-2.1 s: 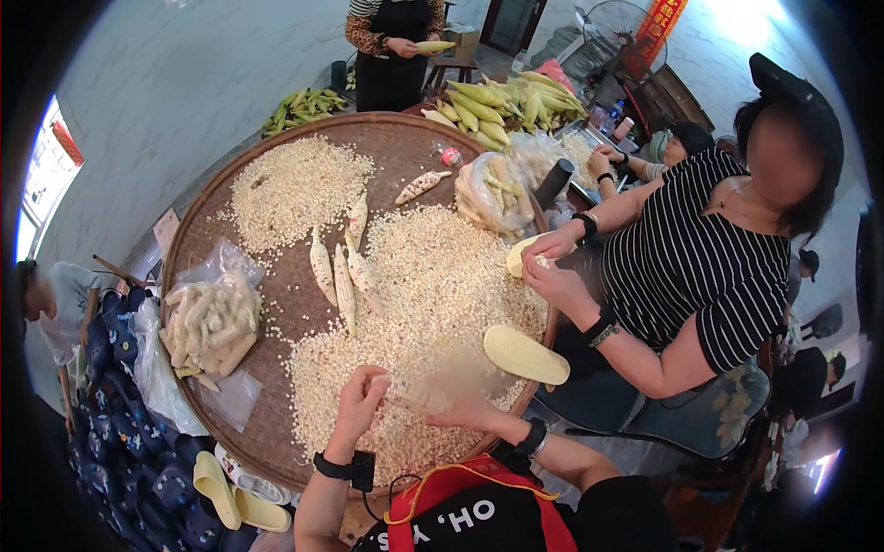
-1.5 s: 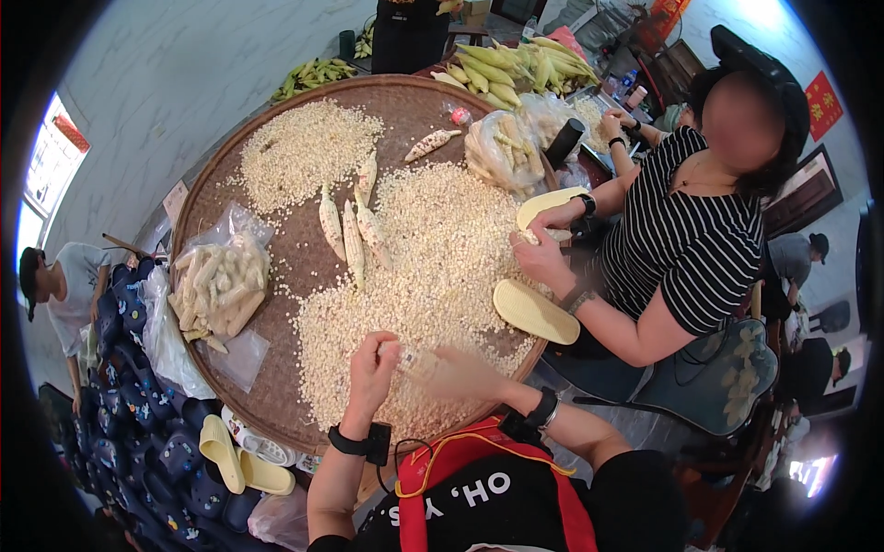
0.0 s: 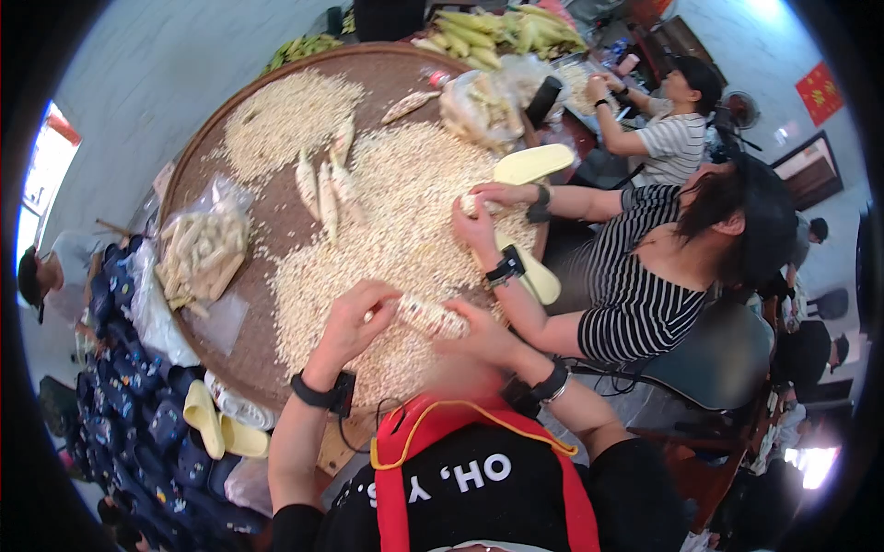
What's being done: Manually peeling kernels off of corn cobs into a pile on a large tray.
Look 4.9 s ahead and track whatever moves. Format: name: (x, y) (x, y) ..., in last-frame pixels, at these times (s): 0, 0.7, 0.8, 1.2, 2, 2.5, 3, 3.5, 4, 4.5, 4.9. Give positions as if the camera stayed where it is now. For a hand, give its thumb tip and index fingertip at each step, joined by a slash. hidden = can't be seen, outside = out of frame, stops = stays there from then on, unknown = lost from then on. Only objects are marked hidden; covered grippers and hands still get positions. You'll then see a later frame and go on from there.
white corn cob with purple kernels: (431, 317) (420, 307) (420, 309) (424, 306) (426, 302) (419, 298) (420, 299) (416, 299) (413, 308) stops
left hand: (391, 308)/(395, 296) (386, 299)/(383, 291) (383, 299)/(383, 290) (379, 292)/(382, 286) (387, 299)/(390, 286) (377, 291)/(382, 281) (385, 296)/(387, 276) (372, 288)/(380, 282) (374, 298)/(378, 278) (383, 309)/(381, 291) (381, 304)/(379, 290)
right hand: (435, 348)/(440, 309) (431, 342)/(434, 294) (432, 341)/(434, 294) (435, 336)/(434, 296) (436, 332)/(435, 293) (433, 329)/(431, 294) (429, 328)/(430, 296) (428, 327)/(427, 300) (422, 341)/(421, 303) (428, 337)/(428, 296) (428, 330)/(425, 289)

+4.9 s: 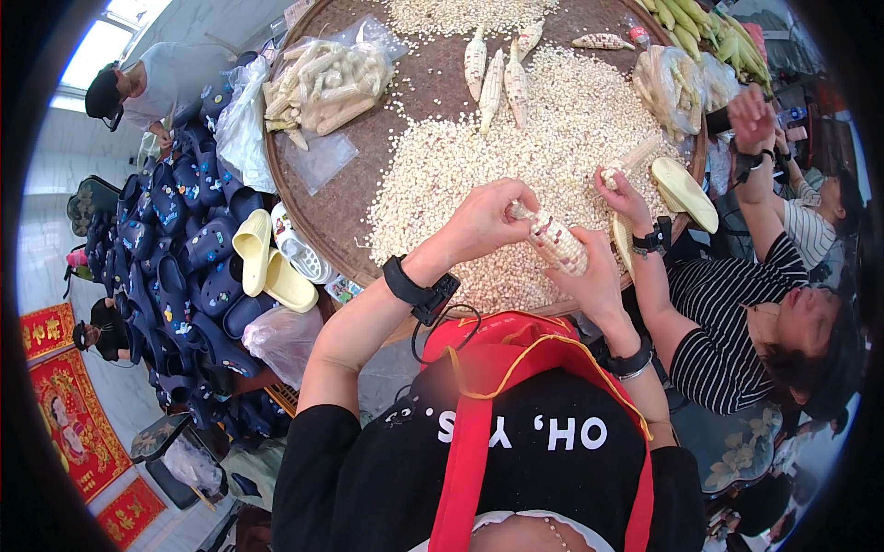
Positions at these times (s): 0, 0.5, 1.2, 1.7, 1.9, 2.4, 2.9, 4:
left hand: (530, 224)/(533, 208) (529, 210)/(533, 200) (534, 210)/(530, 202) (529, 205)/(535, 195) (528, 201)/(533, 191) (510, 184)/(517, 173) (526, 214)/(528, 194) (530, 215)/(535, 207)

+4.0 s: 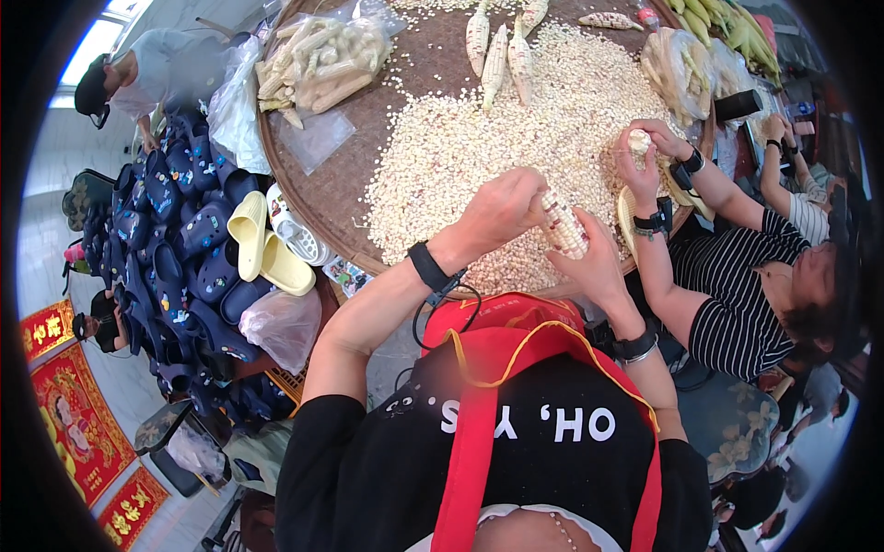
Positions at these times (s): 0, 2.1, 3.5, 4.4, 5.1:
left hand: (536, 196)/(542, 188) (524, 198)/(533, 188) (532, 198)/(529, 182) (522, 199)/(525, 194) (524, 196)/(528, 186)

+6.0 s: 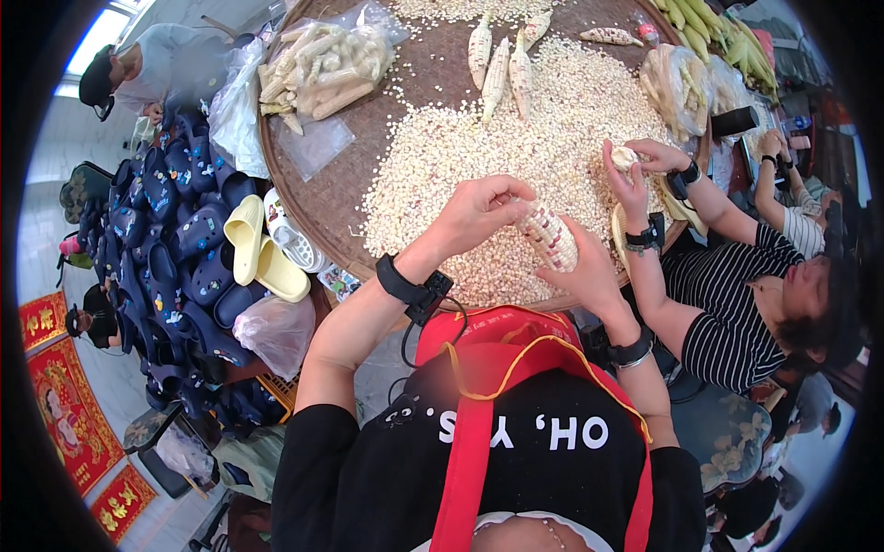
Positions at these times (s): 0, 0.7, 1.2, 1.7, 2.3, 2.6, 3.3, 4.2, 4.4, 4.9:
left hand: (524, 207)/(525, 197) (514, 212)/(524, 206) (522, 215)/(523, 205) (517, 213)/(525, 206) (519, 215)/(518, 210) (507, 214)/(507, 212) (523, 213)/(535, 212) (521, 214)/(535, 200) (519, 213)/(534, 201) (528, 222)/(534, 205)

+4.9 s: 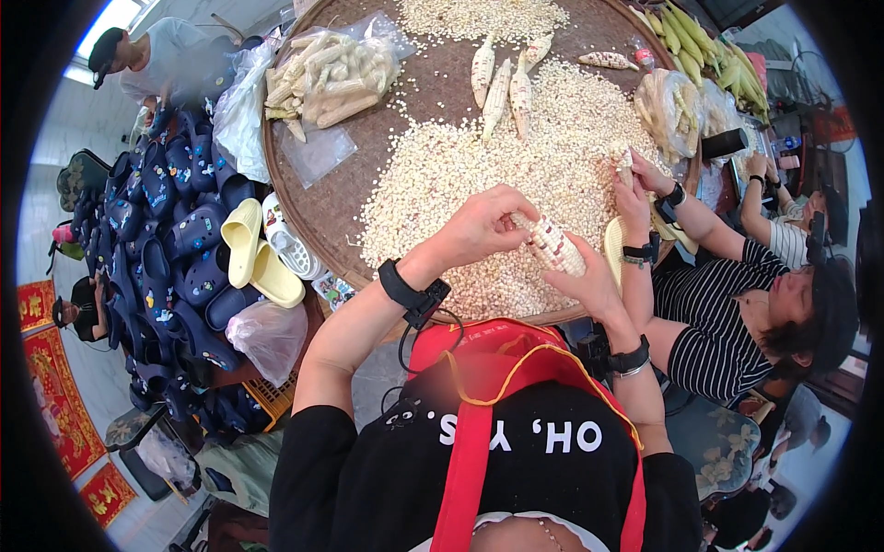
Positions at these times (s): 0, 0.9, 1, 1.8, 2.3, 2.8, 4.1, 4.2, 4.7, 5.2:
white corn cob with purple kernels: (554, 246) (554, 255) (553, 254) (556, 257) (553, 263) (549, 267) (547, 251) (551, 250) (549, 259) (547, 275)
right hand: (545, 276)/(554, 237) (544, 279)/(543, 246) (541, 277)/(542, 244) (557, 280)/(545, 253) (550, 285)/(541, 257) (549, 288)/(539, 264) (552, 268)/(543, 255) (556, 265)/(544, 254) (554, 274)/(542, 260) (549, 286)/(537, 272)

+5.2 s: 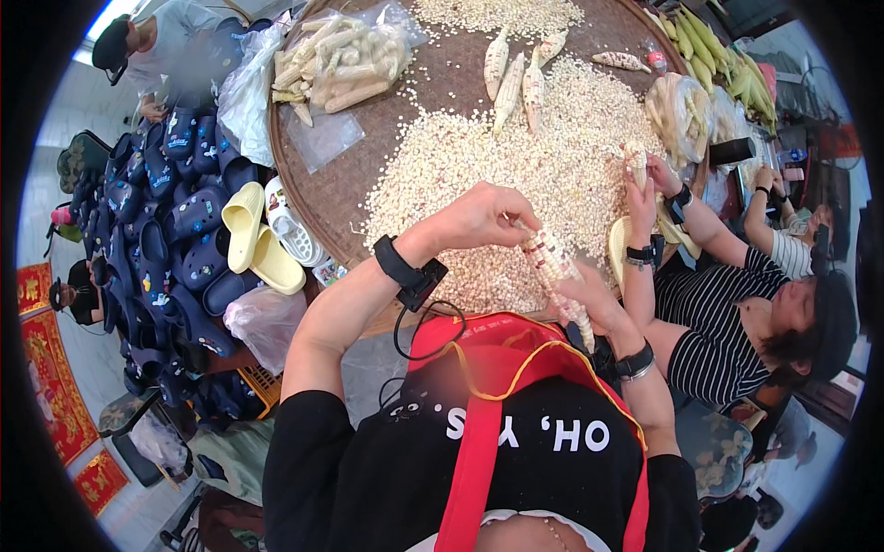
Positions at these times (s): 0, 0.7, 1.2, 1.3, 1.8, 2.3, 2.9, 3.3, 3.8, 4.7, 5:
white corn cob with purple kernels: (555, 272) (550, 264) (561, 268) (561, 265) (560, 263) (560, 262) (562, 269) (560, 273) (562, 296) (550, 297) (554, 284)
left hand: (520, 236)/(531, 227) (525, 232)/(543, 214) (528, 233)/(542, 226) (527, 229)/(541, 223) (532, 227)/(545, 207) (533, 235)/(553, 211) (529, 242)/(553, 224) (531, 246)/(551, 230) (528, 264)/(536, 256) (520, 266)/(532, 259) (521, 266)/(530, 260)
right hand: (557, 283)/(544, 268) (558, 273)/(543, 254) (551, 276)/(547, 260) (553, 274)/(548, 260) (569, 270)/(556, 247) (560, 277)/(556, 251) (560, 275)/(551, 262) (562, 271)/(543, 262) (553, 285)/(540, 287) (536, 297)/(524, 288) (555, 291)/(537, 285)

